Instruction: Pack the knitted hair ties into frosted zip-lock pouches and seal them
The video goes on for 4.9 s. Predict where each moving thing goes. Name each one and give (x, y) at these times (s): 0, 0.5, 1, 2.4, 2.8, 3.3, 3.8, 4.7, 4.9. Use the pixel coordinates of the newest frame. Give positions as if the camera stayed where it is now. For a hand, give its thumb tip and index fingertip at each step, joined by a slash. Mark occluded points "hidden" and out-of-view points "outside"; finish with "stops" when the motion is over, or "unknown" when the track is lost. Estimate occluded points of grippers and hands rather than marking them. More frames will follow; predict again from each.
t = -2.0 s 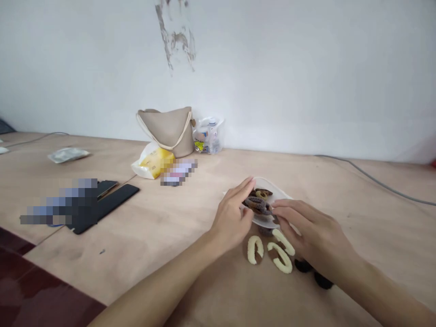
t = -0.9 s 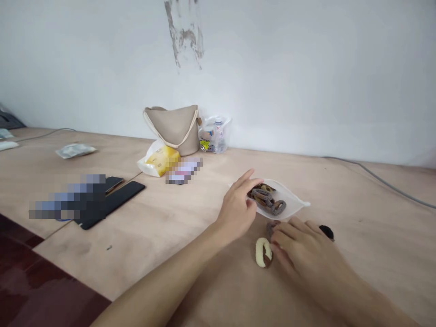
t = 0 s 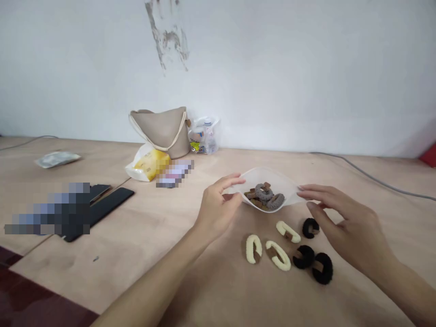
frosted zip-lock pouch: (268, 190) (276, 201) (276, 199) (285, 210) (286, 211) (275, 213) (281, 216) stops
grey knitted hair tie: (264, 193) (272, 198) (276, 197) hidden hidden hidden hidden hidden hidden
grey knitted hair tie: (275, 202) (283, 214) (285, 216) (287, 221) (285, 221) (276, 226) (281, 229) stops
black knitted hair tie: (311, 228) (311, 228) (302, 210) (260, 201) (259, 202) (255, 201) hidden hidden hidden
cream knitted hair tie: (288, 232) (288, 232) (288, 232) (288, 232) (292, 237) (297, 244) (262, 200) stops
cream knitted hair tie: (278, 255) (278, 255) (278, 255) (278, 255) (278, 255) (278, 255) (282, 259) (262, 229) (261, 228)
cream knitted hair tie: (253, 249) (253, 249) (253, 249) (253, 249) (253, 249) (253, 249) (253, 249) (251, 253) (249, 265)
left hand: (238, 197)/(247, 183) (241, 198)/(246, 196) (248, 197)/(249, 198) (254, 213)/(263, 199) (249, 202)/(264, 192) (243, 201)/(257, 187) (246, 206)/(261, 188) (243, 206)/(260, 185) (241, 207)/(260, 186)
right hand: (314, 206)/(299, 198) (326, 223)/(317, 225) (322, 223)/(311, 217) (318, 280)/(304, 279) (294, 248)/(276, 241) (307, 251)/(293, 246) (292, 263)/(283, 256) (255, 283)/(247, 282) (270, 290)/(258, 300)

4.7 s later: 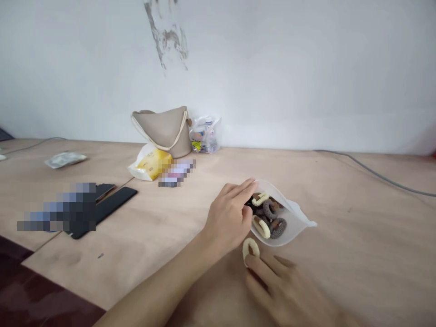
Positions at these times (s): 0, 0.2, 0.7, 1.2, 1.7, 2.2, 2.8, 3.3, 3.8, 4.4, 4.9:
frosted zip-lock pouch: (281, 215) (280, 215) (280, 214) (270, 205) (280, 216) (288, 213) (291, 239) (325, 251) (312, 250) (305, 261) (305, 263)
cream knitted hair tie: (251, 251) (247, 263) (242, 268) (262, 210) hidden hidden hidden hidden hidden hidden hidden
left hand: (242, 204)/(260, 183) (240, 205)/(259, 183) (240, 206)/(260, 184) (239, 203)/(260, 184) (238, 184)/(252, 188) (246, 196)/(244, 212) (249, 196)/(247, 186) (331, 207)/(322, 216) (260, 242)/(255, 211) (336, 309)/(292, 223) (334, 313)/(292, 229)
right hand: (254, 280)/(247, 279) (268, 288)/(257, 297) (262, 291)/(255, 299) (288, 247)/(262, 236) (317, 202)/(312, 199) (330, 188)/(326, 199) (329, 208)/(320, 219) (358, 215)/(343, 219) (379, 216)/(350, 215) (295, 272)/(291, 228) (304, 305)/(309, 232)

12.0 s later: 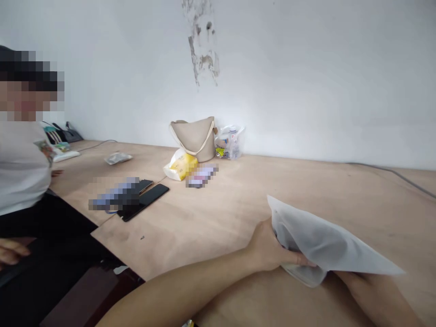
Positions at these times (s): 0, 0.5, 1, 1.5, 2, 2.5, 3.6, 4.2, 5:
frosted zip-lock pouch: (320, 242) (316, 238) (322, 214) (337, 191) (326, 191) (319, 196) (308, 198) (301, 202) (291, 200)
left hand: (321, 269)/(307, 229) (308, 273)/(281, 212) (294, 240)/(276, 201) (298, 211)/(297, 204) (294, 202)/(292, 197) (287, 216)/(291, 211) (281, 206)/(285, 206) (260, 201)/(276, 192) (263, 209)/(282, 193)

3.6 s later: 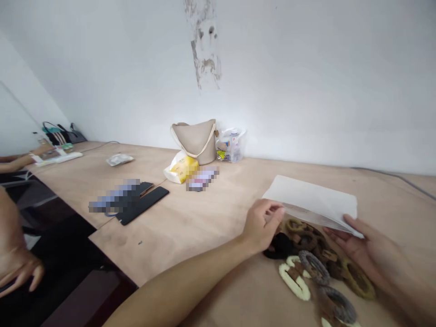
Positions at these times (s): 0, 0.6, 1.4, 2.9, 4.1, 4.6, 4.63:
frosted zip-lock pouch: (312, 205) (304, 208) (293, 206) (299, 208) (297, 207) stops
left hand: (284, 213)/(288, 212) (261, 207)/(279, 198) (265, 215)/(284, 199) (273, 222)/(290, 203) (271, 224)/(294, 208) stops

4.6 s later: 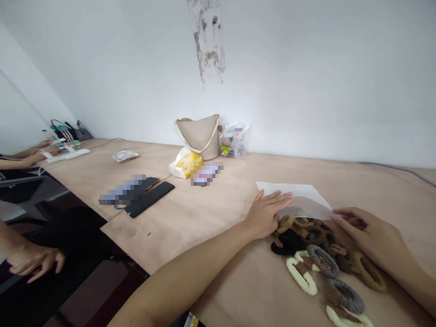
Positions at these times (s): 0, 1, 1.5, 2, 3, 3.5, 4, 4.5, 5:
brown knitted hair tie: hidden hidden hidden (347, 226) (286, 201) stops
brown knitted hair tie: hidden hidden hidden hidden hidden (322, 226) (288, 193) stops
brown knitted hair tie: hidden hidden hidden (350, 261) (350, 261) (350, 261) (350, 261) (366, 261) (289, 207)
left hand: (274, 217)/(297, 201) (270, 207)/(286, 190) (270, 208)/(289, 191) (271, 213)/(292, 193) (271, 210)/(288, 187) (269, 209)/(285, 185) (271, 210)/(288, 186) stops
right hand: (336, 216)/(334, 216) (371, 267)/(358, 249) (340, 258)/(327, 243) (354, 245)/(343, 236) (320, 214)/(311, 207) (328, 228)/(327, 230) (340, 234)/(330, 232) (355, 254)/(350, 258) (323, 224)/(312, 220)

